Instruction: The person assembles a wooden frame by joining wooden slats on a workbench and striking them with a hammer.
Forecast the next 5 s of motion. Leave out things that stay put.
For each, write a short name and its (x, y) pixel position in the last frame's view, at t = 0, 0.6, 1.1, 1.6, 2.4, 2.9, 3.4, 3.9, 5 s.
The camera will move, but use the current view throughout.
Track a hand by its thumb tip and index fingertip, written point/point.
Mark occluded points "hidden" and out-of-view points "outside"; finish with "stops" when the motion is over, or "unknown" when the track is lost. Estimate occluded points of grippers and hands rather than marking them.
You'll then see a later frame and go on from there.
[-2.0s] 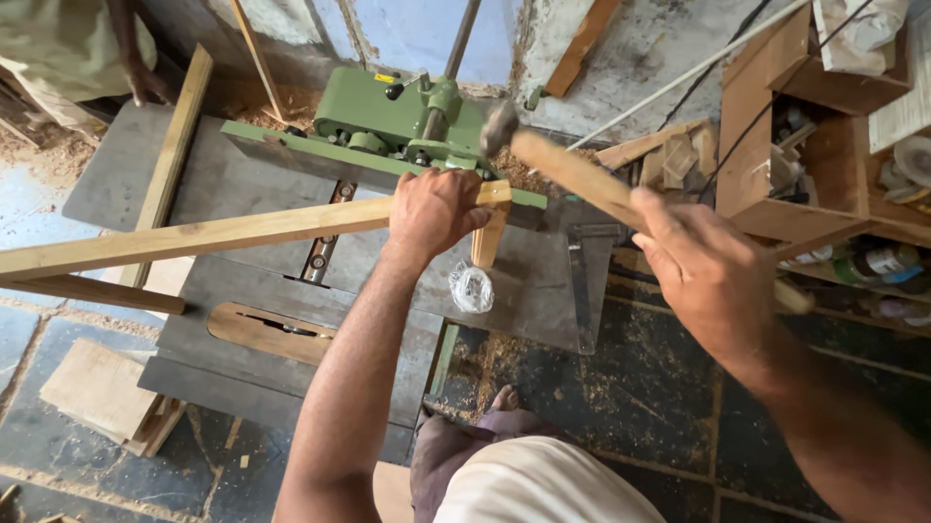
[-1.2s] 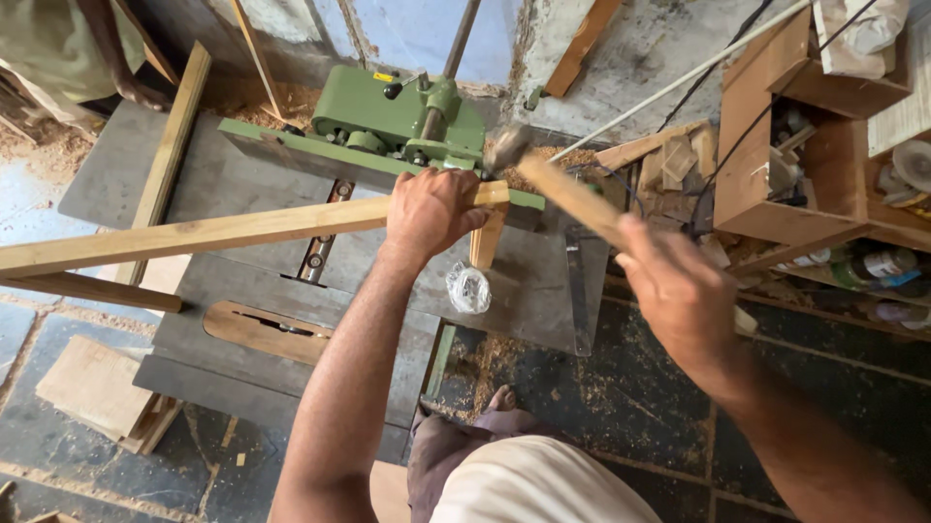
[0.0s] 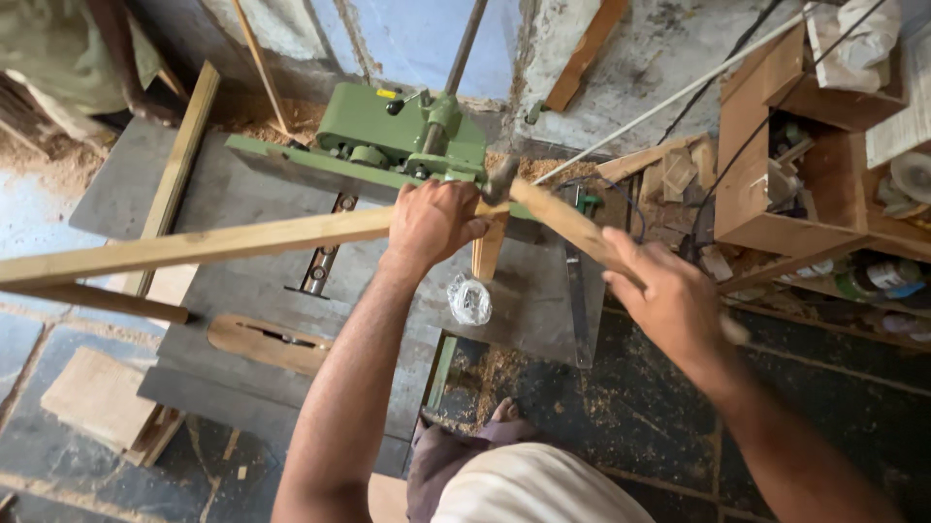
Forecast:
wooden-handled hammer: (582, 235) (525, 163) (520, 167) (518, 168) (524, 170) (523, 170) (522, 171) (521, 167) (608, 184)
left hand: (485, 228)/(471, 203) (482, 232)/(478, 195) (467, 290)/(463, 287) (458, 297)/(453, 291) (469, 302)/(465, 297) (469, 299)/(463, 298) (462, 291)/(468, 291) (469, 287)/(469, 274) (485, 194)/(481, 196)
right hand: (603, 278)/(608, 227) (508, 205)/(518, 195) (505, 206)/(512, 196) (504, 205)/(512, 194) (510, 208)/(517, 196) (508, 210)/(516, 199) (508, 208)/(517, 200) (506, 205)/(514, 193) (614, 224)/(628, 167)

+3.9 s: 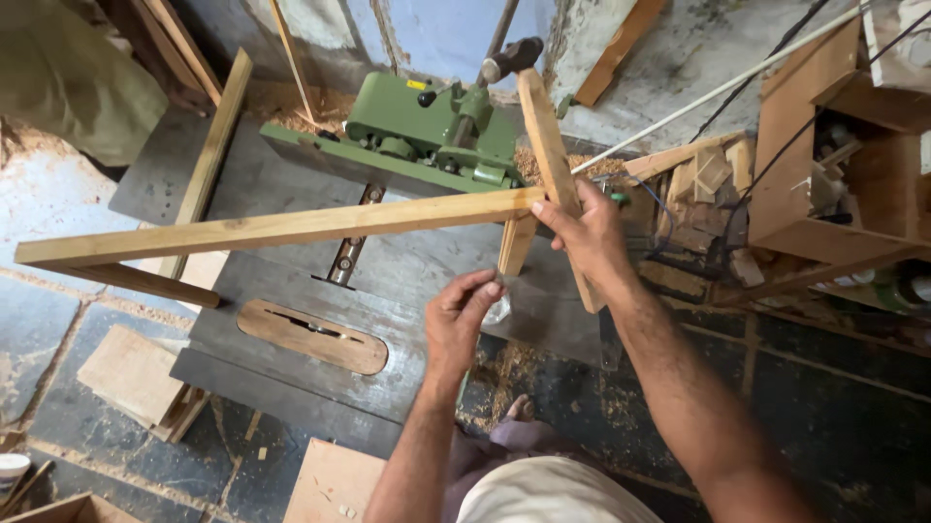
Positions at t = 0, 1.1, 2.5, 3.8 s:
wooden-handled hammer: (553, 167) (647, 189) (677, 221) (656, 195)
small metal nail: (490, 280) hidden hidden (527, 199)
left hand: (493, 288)/(494, 275) (516, 194)/(512, 196) (519, 199)/(513, 194) (537, 216)/(501, 186)
right hand: (536, 206)/(544, 193) (652, 231)/(670, 172) (654, 232)/(627, 193) (647, 220)/(637, 172)

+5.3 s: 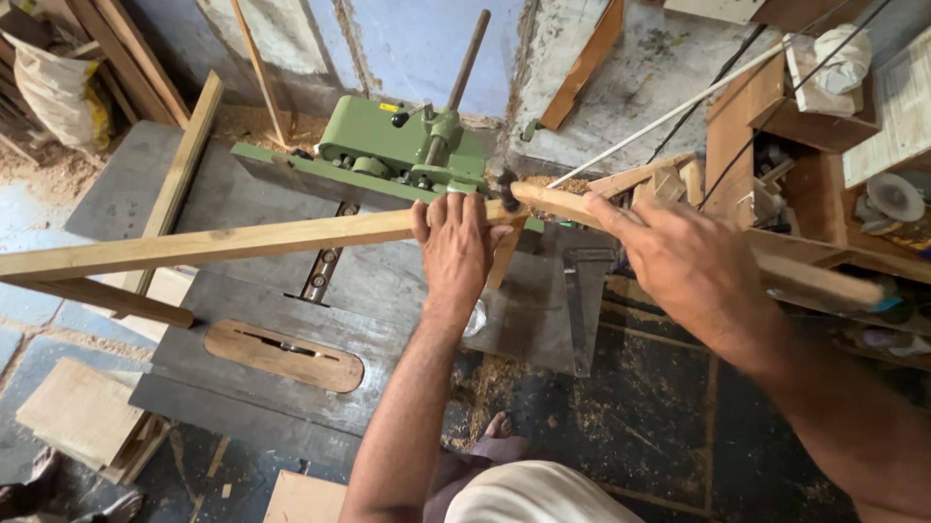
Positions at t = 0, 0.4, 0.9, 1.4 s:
wooden-handled hammer: (647, 232) (661, 227) (626, 218) (648, 235)

